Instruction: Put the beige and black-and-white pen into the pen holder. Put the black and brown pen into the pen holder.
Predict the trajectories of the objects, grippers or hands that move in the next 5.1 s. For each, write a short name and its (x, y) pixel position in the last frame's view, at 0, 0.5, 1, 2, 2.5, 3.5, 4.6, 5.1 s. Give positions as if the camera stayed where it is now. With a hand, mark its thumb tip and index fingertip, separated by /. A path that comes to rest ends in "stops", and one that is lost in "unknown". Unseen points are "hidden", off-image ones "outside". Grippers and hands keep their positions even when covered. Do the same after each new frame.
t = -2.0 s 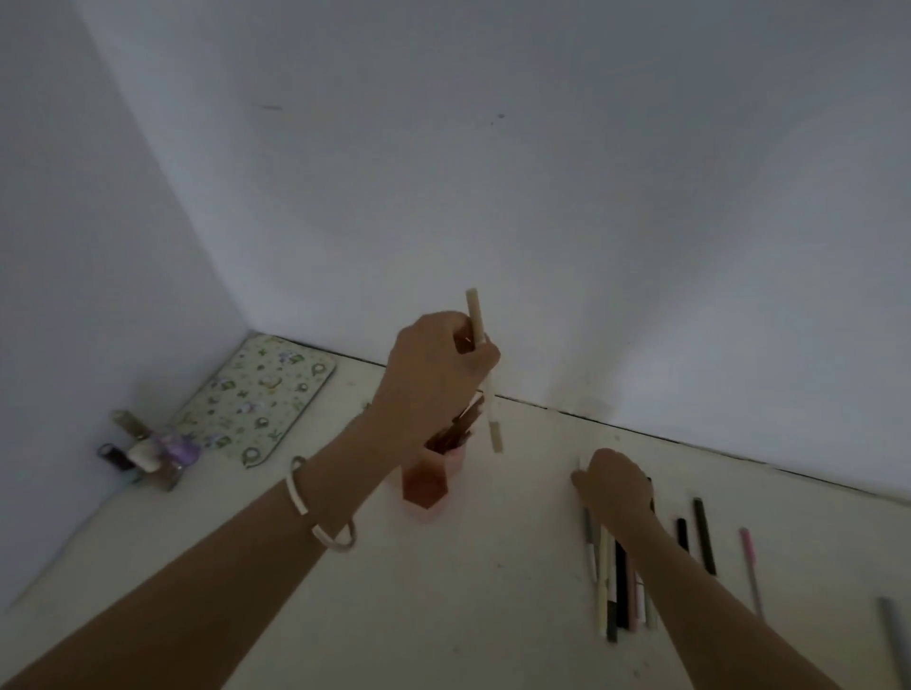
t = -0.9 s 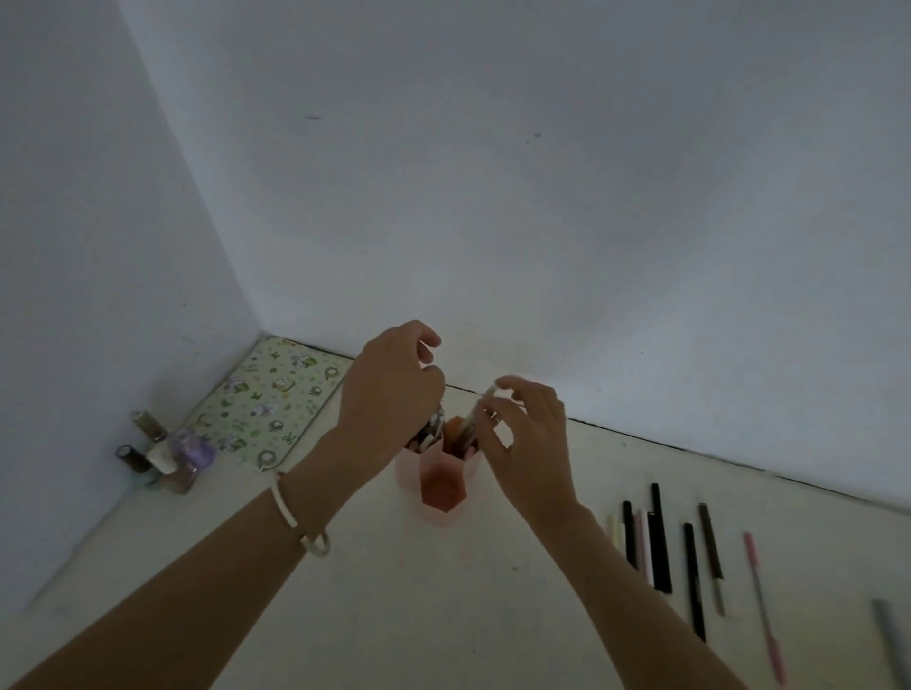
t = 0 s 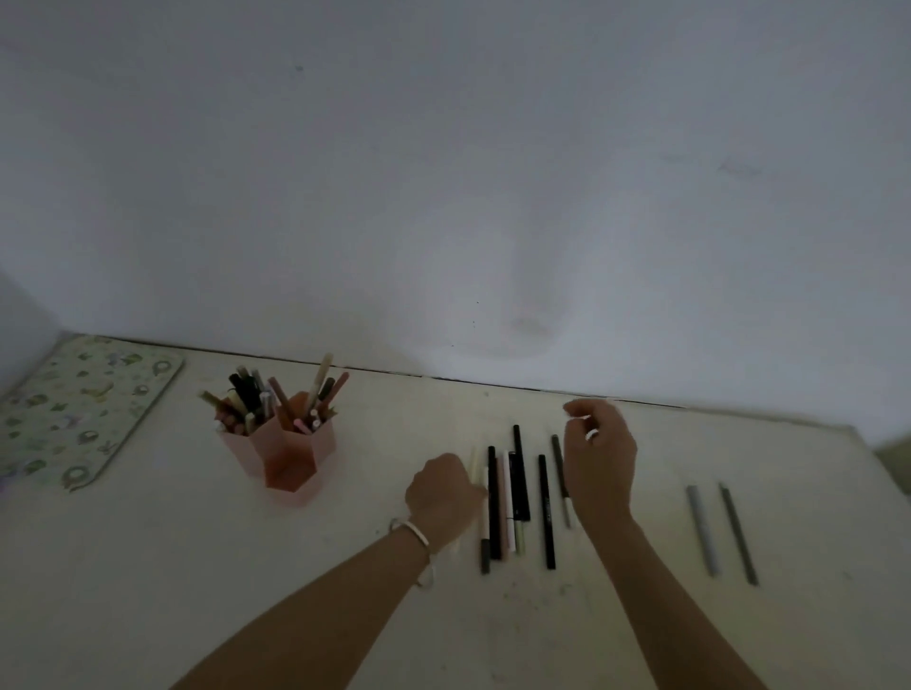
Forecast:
pale yellow-beige pen: (475, 477) (278, 297) (88, 268) (185, 324) hidden hidden hidden hidden
white pen with dark cap: (484, 519) hidden hidden (341, 311) (298, 365) hidden hidden hidden
black pen: (494, 502) (494, 502) (494, 502) (494, 502) (494, 502) (507, 493) (253, 332) (280, 402)
light brown pen: (503, 505) (503, 505) (503, 505) (503, 505) (503, 505) (503, 505) (348, 311) (274, 350)
left hand: (480, 483)/(459, 482) (375, 315)/(362, 317) (289, 295)/(279, 296) (276, 340)/(275, 302) (213, 309)/(225, 278) (510, 478)/(500, 477) (270, 323)/(259, 269) (250, 321)/(253, 300)
right hand: (578, 427)/(561, 412) (467, 479)/(474, 463) (501, 481)/(514, 464) (383, 301)/(395, 262) (317, 355)/(316, 333) (611, 419)/(589, 406) (413, 301)/(420, 271) (342, 336)/(347, 305)

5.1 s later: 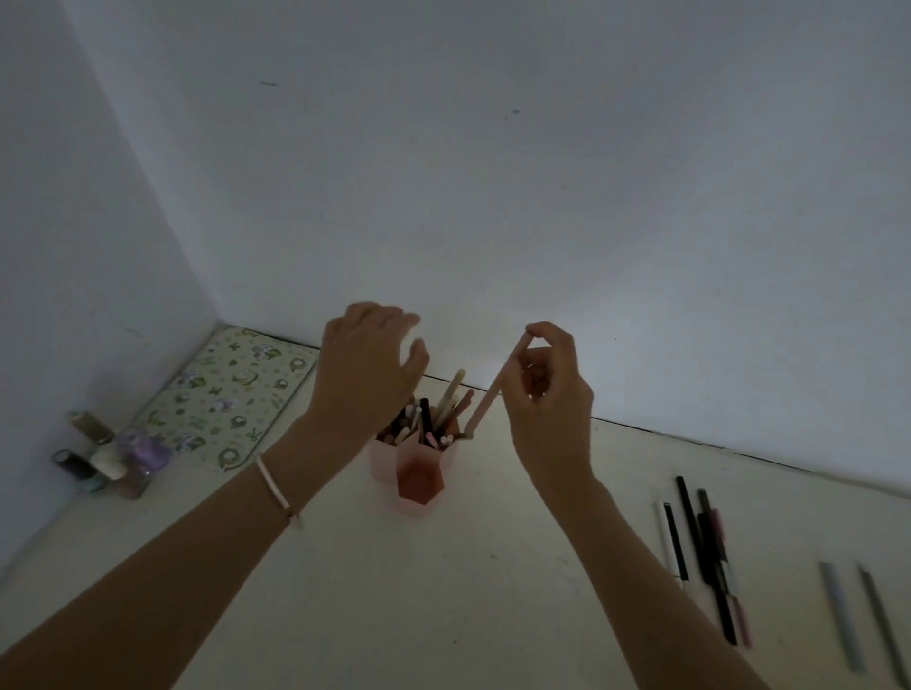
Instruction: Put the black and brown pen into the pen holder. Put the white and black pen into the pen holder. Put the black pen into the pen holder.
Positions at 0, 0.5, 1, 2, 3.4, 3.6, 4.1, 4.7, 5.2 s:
light brown pen: (498, 384) (453, 417) hidden hidden hidden hidden hidden hidden hidden
white pen: (666, 542) (666, 542) (666, 542) (673, 384) hidden hidden hidden hidden hidden
black pen with pale cap: (678, 552) (678, 552) (678, 552) (700, 528) (459, 413) (451, 421) hidden hidden hidden
black pen: (690, 526) (690, 526) (690, 526) (690, 526) (690, 526) (690, 526) (690, 526) (739, 487) (724, 439)
long black pen: (717, 578) (717, 578) (717, 578) (717, 578) (717, 578) (717, 578) (717, 578) (717, 578) (816, 522)
left hand: (417, 339)/(414, 318) (377, 321)/(385, 283) (643, 506)/(638, 508) (681, 396)/(673, 392) (404, 305)/(407, 286) (420, 318)/(426, 295) (715, 499)/(718, 489) (739, 509)/(725, 508) (729, 451)/(720, 450)
right hand: (508, 365)/(522, 336) (461, 408)/(457, 411) (741, 427)/(727, 403) (703, 533)/(705, 540) (468, 408)/(468, 386) (466, 421)/(465, 400) (855, 486)/(853, 451) (827, 568)/(820, 553) (756, 532)/(789, 502)

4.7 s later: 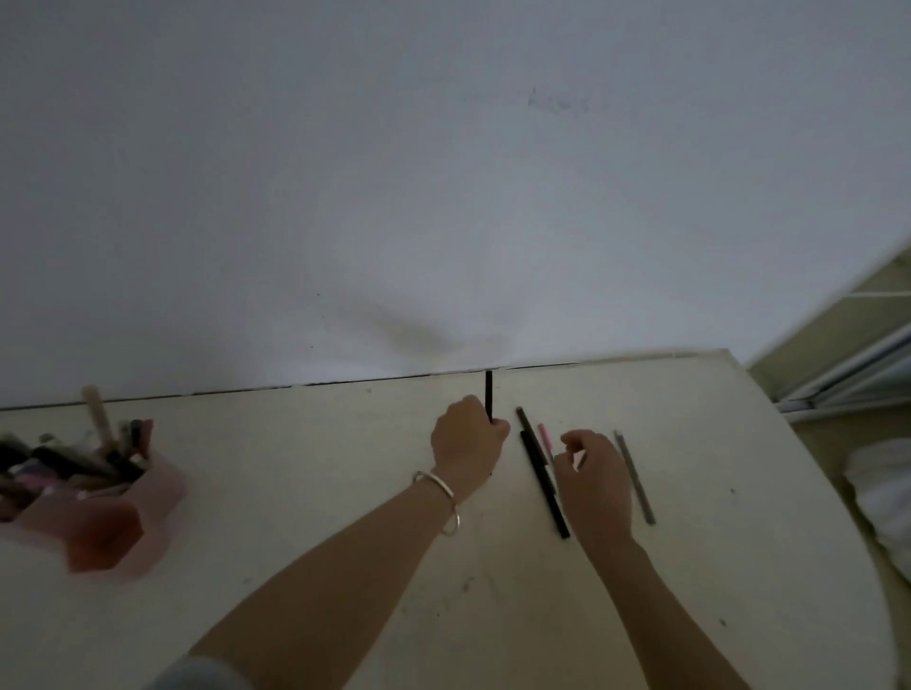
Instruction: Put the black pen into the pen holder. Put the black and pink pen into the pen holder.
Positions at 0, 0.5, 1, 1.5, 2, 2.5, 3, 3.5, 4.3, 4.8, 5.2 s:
black pen: (488, 405) (425, 371) outside hidden hidden hidden hidden hidden hidden hidden hidden
long black pen: (545, 484) (512, 430) (237, 336) (82, 400) (89, 454) hidden hidden hidden hidden hidden hidden
dark pen with clear cap: (534, 444) (534, 444) (534, 444) (534, 444) (534, 444) (534, 444) (567, 455) (455, 361) (36, 414) (63, 426) (63, 426)
pink and silver pen: (545, 442) (545, 442) (545, 442) (545, 442) (545, 442) (545, 442) (545, 442) (579, 477) (100, 335) (34, 400) hidden
left hand: (496, 425)/(485, 429) (438, 380)/(431, 381) (40, 371)/outside outside outside (481, 403)/(510, 375) (531, 435)/(543, 424) (437, 390)/(442, 372) (66, 419)/(50, 418) outside outside
right hand: (568, 451)/(563, 439) (503, 444)/(522, 406) (234, 344)/(275, 262) (102, 393)/(104, 325) (108, 433)/(117, 388) (581, 399)/(574, 367) (646, 434)/(637, 408) (560, 424)/(578, 434) (230, 292)/(235, 267) (112, 351)/(93, 331) (209, 340)/(214, 311)

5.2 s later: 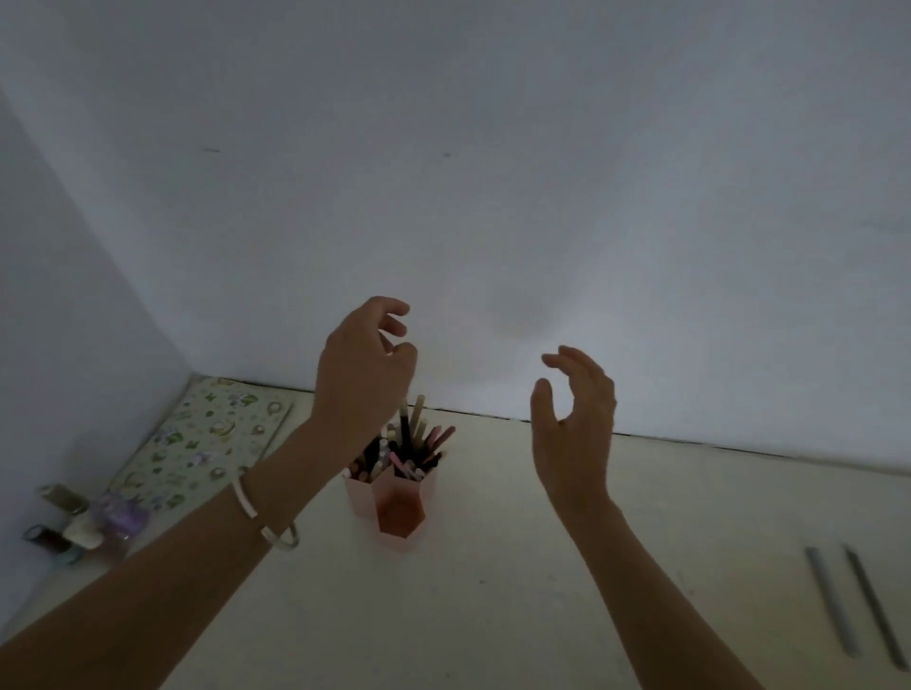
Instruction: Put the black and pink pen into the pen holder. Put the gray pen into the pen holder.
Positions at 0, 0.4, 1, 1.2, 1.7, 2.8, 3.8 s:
thick light gray pen: (831, 600) (840, 604) (854, 610) (850, 507) (543, 334) hidden hidden
thin dark gray pen: (875, 606) (875, 606) (875, 606) (875, 606) (675, 405) (427, 428) hidden
left hand: (399, 347)/(407, 308) (747, 464)/(774, 443) (837, 637)/(828, 620) (854, 516)/(850, 508) (559, 324)/(557, 277) (307, 353)/(320, 334) (304, 342)/(295, 265)
right hand: (543, 384)/(542, 361) (886, 528)/(878, 486) outside (905, 574)/(900, 559) (682, 390)/(696, 336) (433, 437)/(430, 419) (553, 419)/(553, 398)

